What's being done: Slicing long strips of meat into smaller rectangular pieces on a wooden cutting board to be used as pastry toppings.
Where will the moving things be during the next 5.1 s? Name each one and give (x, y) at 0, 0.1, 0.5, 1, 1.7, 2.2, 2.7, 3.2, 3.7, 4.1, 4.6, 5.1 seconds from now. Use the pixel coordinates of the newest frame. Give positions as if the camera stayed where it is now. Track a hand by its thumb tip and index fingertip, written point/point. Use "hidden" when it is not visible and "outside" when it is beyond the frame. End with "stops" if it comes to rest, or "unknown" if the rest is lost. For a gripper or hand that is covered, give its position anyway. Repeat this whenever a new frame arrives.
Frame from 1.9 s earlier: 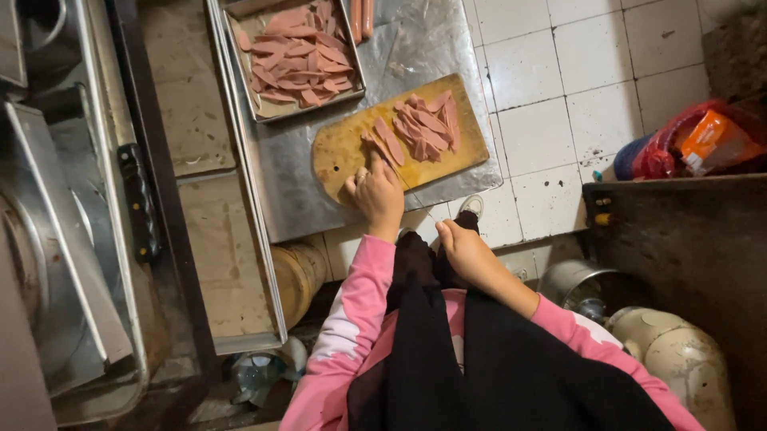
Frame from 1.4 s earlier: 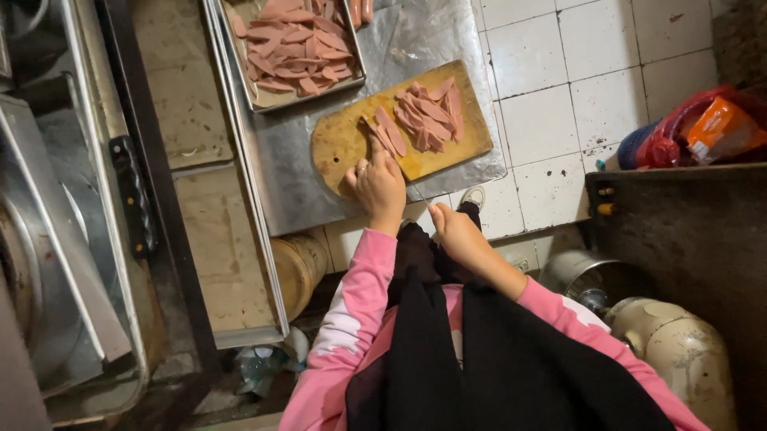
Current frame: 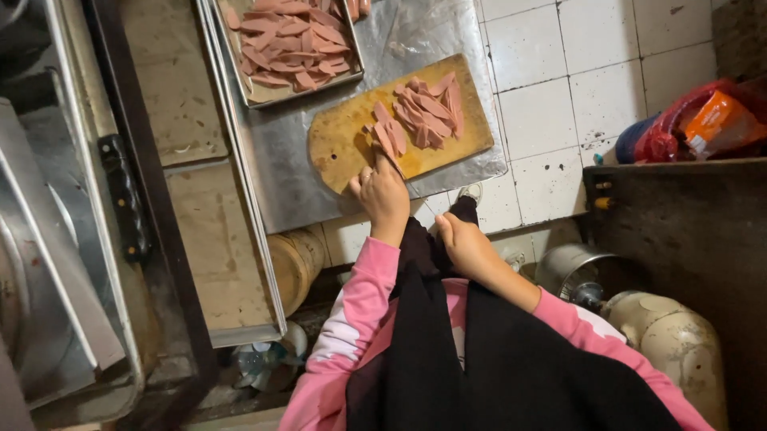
long serrated knife with black handle: (415, 194) (413, 190) (413, 191) (408, 183) (403, 177) (412, 180) (402, 177) (403, 176) (404, 183) (406, 182) (405, 183) (412, 150)
left hand: (390, 166)/(380, 149) (390, 164)/(384, 152) (388, 166)/(384, 152) (391, 171)/(383, 154) (393, 169)/(381, 148) (391, 165)/(377, 144) (390, 162)/(380, 147) (393, 168)/(384, 153) (392, 168)/(385, 155) (389, 167)/(386, 155) (390, 167)/(388, 163) (398, 178)/(388, 151)
right hand: (439, 218)/(441, 235) (433, 211)/(435, 227) (437, 218)/(433, 229) (432, 208)/(429, 223) (421, 193)/(421, 208) (434, 202)/(433, 221) (424, 195)/(425, 210) (422, 196)/(420, 212) (426, 204)/(425, 220) (427, 205)/(426, 220) (422, 202)/(420, 216) (438, 178)/(430, 206)

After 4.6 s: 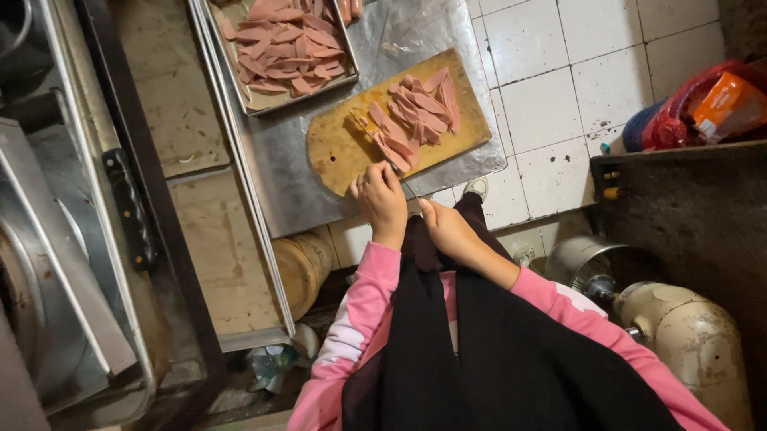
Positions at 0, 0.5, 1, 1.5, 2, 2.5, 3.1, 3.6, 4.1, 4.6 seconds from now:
long serrated knife with black handle: (404, 183) (409, 150) (466, 105) (452, 64) (296, 117) (325, 53) (330, 63) (472, 5) (591, 17) (686, 81)
wooden cutting board: (398, 122) (398, 122) (395, 134) (383, 133) (240, 117) (244, 161) (242, 140) (397, 169) (406, 148) (406, 148)
pile of pink sausage slices: (422, 108) (422, 108) (411, 124) (397, 114) (247, 79) (283, 36) stops
long pink sausage: (357, 8) (357, 8) (357, 8) (357, 8) (357, 8) (357, 8) (357, 8) (357, 8) (357, 8) outside
left hand: (388, 168)/(386, 164) (396, 178)/(384, 152) (326, 164)/(287, 169) (329, 170)/(336, 174) (213, 175)/(224, 180) (219, 226)/(228, 227) (220, 203)/(227, 206) (313, 196)/(315, 200) (344, 17)/(341, 35) outside
right hand: (421, 201)/(421, 215) (435, 177)/(429, 204) (476, 119)/(478, 112) (470, 81)/(467, 79) (345, 115)/(366, 131) (336, 48)/(354, 78) (369, 70)/(386, 91) (501, 17)/(504, 58) (609, 44)/(590, 79) (689, 109)/(655, 130)

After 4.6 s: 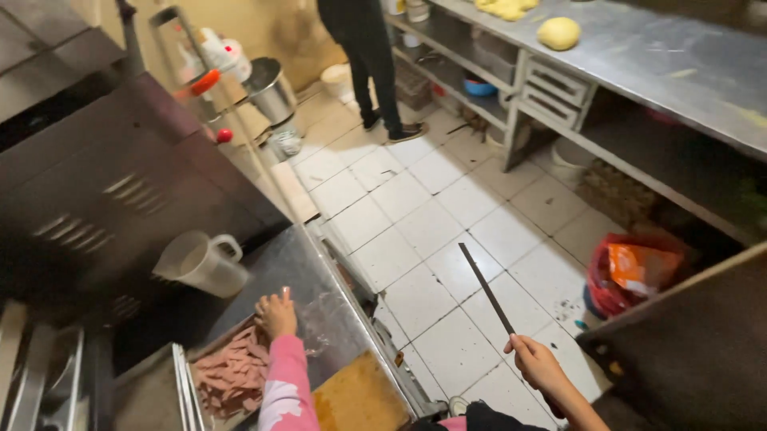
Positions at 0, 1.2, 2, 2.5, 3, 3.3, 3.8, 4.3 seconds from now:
long serrated knife with black handle: (501, 316) (402, 430) (378, 421) (340, 421) (390, 306) (318, 307) (343, 300) (432, 291)
long pink sausage: (285, 297) outside outside outside (325, 398) outside outside outside
left hand: (289, 289)/(278, 297) outside outside outside (273, 408)/(301, 399) outside/(246, 425) outside (289, 322)/(272, 301)
right hand: (513, 334)/(507, 353) outside/(429, 430) outside outside (417, 339)/(417, 334) (338, 329)/(343, 331) (353, 314)/(351, 311) (433, 298)/(436, 308)

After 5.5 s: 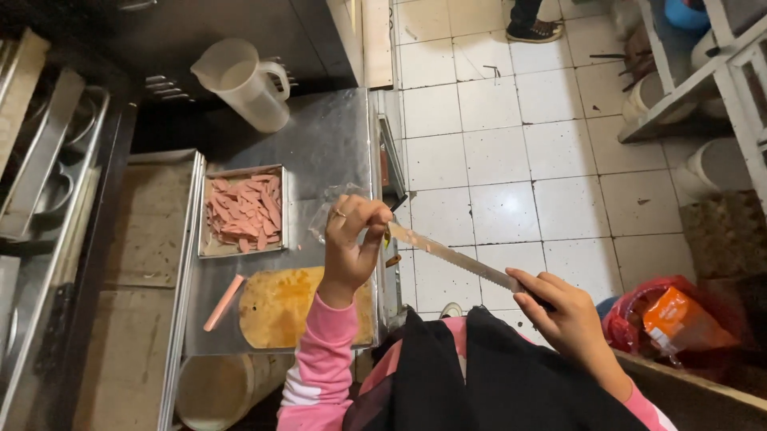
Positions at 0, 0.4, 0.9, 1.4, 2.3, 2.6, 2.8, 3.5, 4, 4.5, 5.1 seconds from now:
long serrated knife with black handle: (473, 266) (487, 251) (481, 259) (456, 268) (343, 212) (336, 199) (367, 219) (358, 329) (331, 340) (324, 343) (321, 337)
long pink sausage: (374, 224) (450, 244) (465, 280) (441, 282) (216, 398) (234, 397) (256, 366) (297, 303) (300, 299) (305, 294) (310, 294)
left hand: (381, 224)/(387, 217) (465, 251)/(468, 249) (483, 285)/(476, 288) (449, 281)/(453, 273) (183, 381)/(196, 377) (219, 373)/(224, 371) (251, 342)/(245, 338) (301, 305)/(290, 284) (305, 303)/(298, 282) (308, 305)/(299, 282) (312, 306)/(305, 286)
right hand: (518, 298)/(511, 273) (522, 284)/(511, 268) (485, 285)/(496, 292) (456, 298)/(472, 302) (339, 253)/(333, 258) (328, 224)/(330, 219) (359, 250)/(361, 239) (363, 368)/(362, 366) (341, 371)/(346, 363) (330, 378)/(335, 378) (328, 367)/(335, 372)

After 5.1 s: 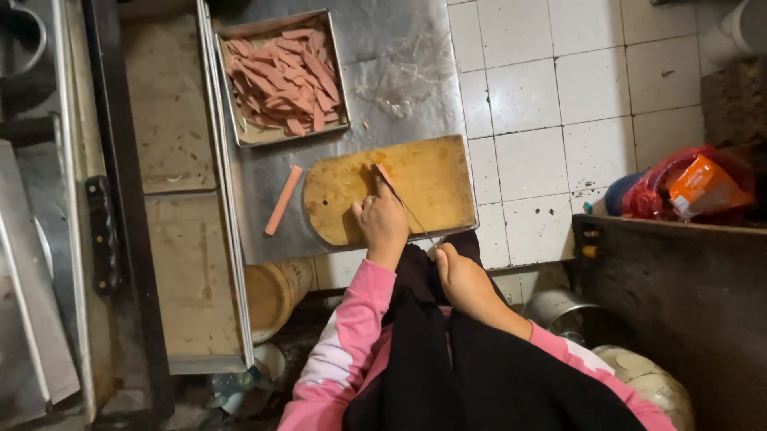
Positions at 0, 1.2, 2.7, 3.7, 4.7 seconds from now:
long pink sausage: (383, 183) (386, 186) (391, 188) (392, 192) (395, 195)
left hand: (390, 196)/(377, 174) (390, 196)/(379, 176) (393, 206)/(382, 188) (393, 207)/(381, 191) (401, 217)/(392, 202)
right hand: (439, 254)/(439, 259) (441, 259)/(443, 272) stops

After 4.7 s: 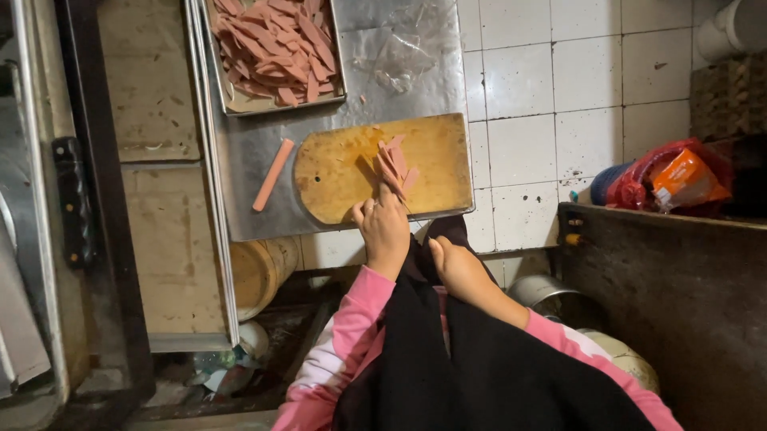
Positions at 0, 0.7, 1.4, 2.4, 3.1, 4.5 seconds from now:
right hand: (432, 241)/(436, 256) (426, 238)/(433, 252) (425, 232)/(429, 244) (433, 235)/(439, 252) (429, 230)/(432, 247) (423, 226)/(424, 233)

